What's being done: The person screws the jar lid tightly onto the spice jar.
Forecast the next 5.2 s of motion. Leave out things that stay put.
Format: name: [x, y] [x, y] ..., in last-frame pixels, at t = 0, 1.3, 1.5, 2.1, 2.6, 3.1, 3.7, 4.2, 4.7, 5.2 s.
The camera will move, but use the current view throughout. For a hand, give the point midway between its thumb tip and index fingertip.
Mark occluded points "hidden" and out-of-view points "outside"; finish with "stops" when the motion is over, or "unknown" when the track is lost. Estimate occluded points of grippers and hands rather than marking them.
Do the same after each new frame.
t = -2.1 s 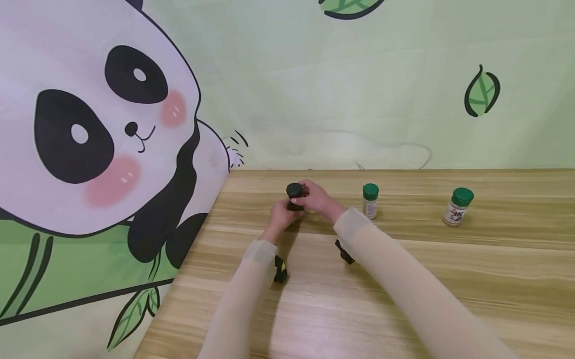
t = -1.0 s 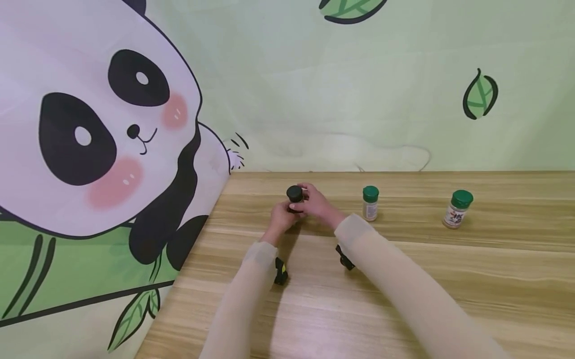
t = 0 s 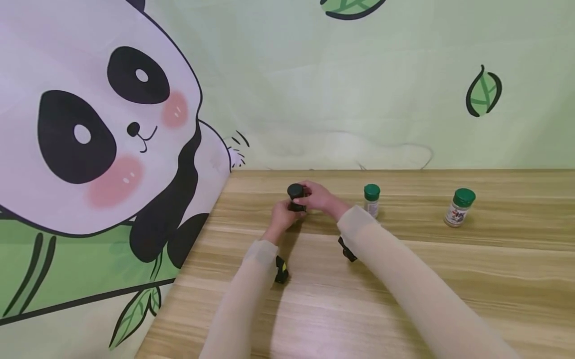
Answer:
right hand: [291, 193] [292, 191] [290, 191] [291, 192] [291, 193] [291, 191] [291, 192] [290, 191] [317, 211] [384, 241]

